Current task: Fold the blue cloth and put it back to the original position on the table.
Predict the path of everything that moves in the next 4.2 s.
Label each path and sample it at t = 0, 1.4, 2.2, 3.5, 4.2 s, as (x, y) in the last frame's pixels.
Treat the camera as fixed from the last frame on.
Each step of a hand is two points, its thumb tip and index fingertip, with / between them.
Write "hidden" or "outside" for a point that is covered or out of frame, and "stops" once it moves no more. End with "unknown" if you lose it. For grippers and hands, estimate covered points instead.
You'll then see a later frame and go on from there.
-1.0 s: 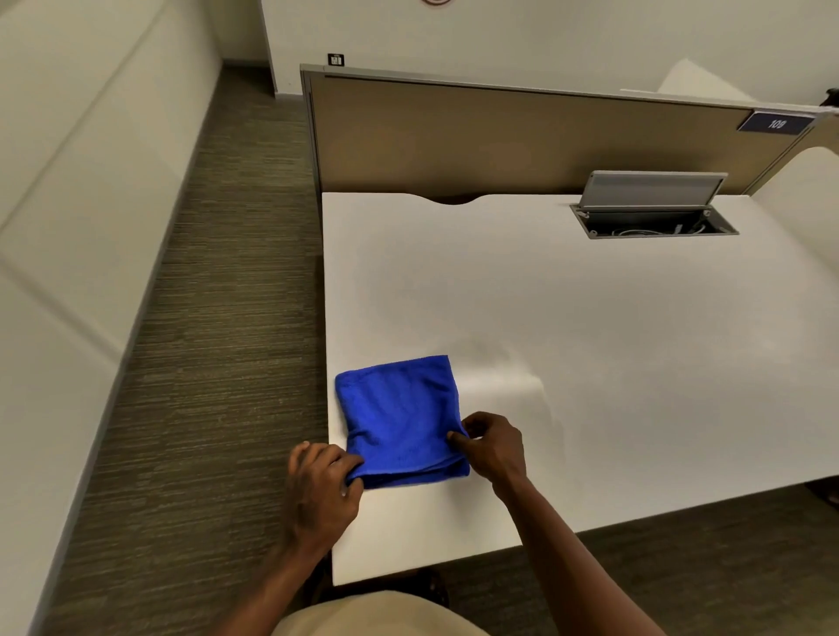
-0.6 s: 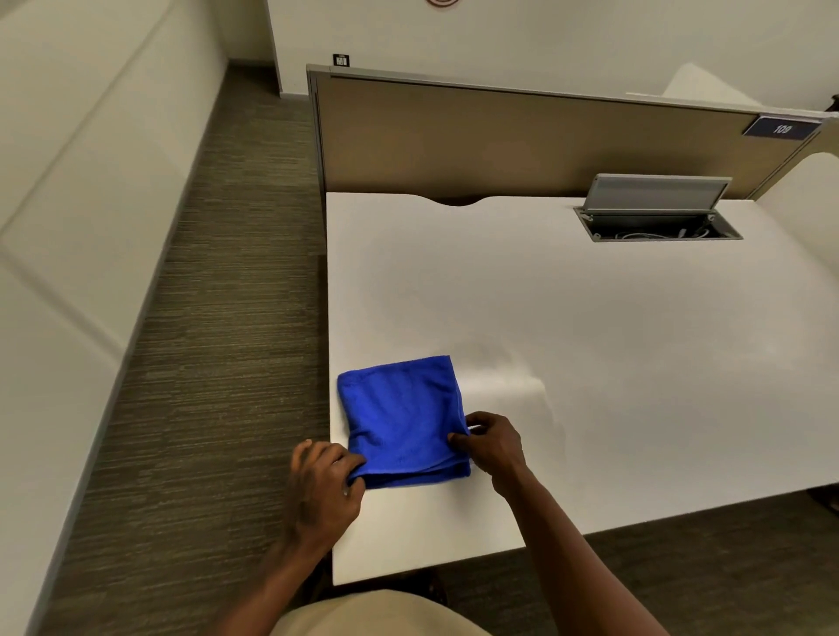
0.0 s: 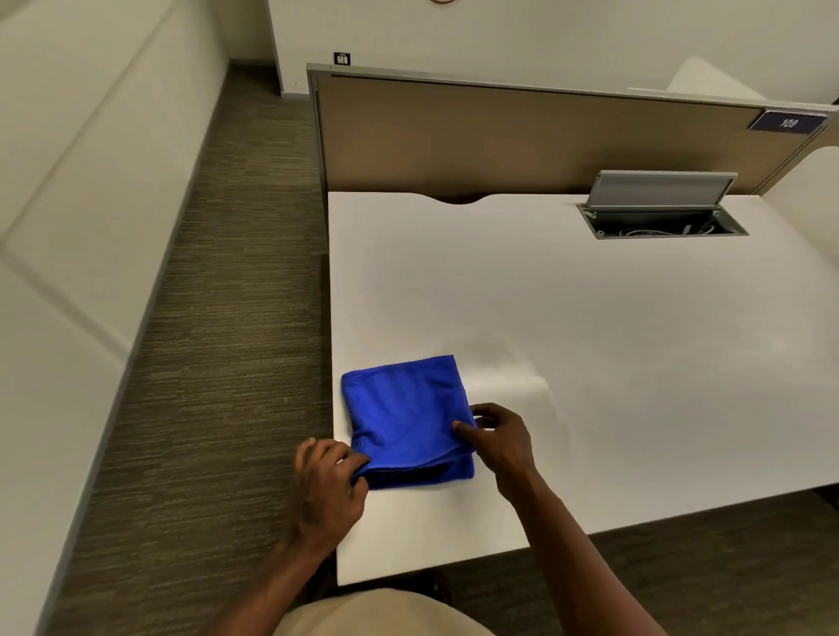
blue cloth: (408, 421) (408, 437) (413, 439) (395, 347) (365, 215)
left hand: (359, 491)/(362, 466) (398, 445)/(388, 397) (363, 383)/(367, 371) (336, 303)/(339, 281) (325, 181)/(322, 158)
right hand: (456, 423)/(466, 413) (412, 424)/(433, 381) (448, 373)/(453, 371) (443, 305)/(434, 302) (398, 180)/(400, 168)

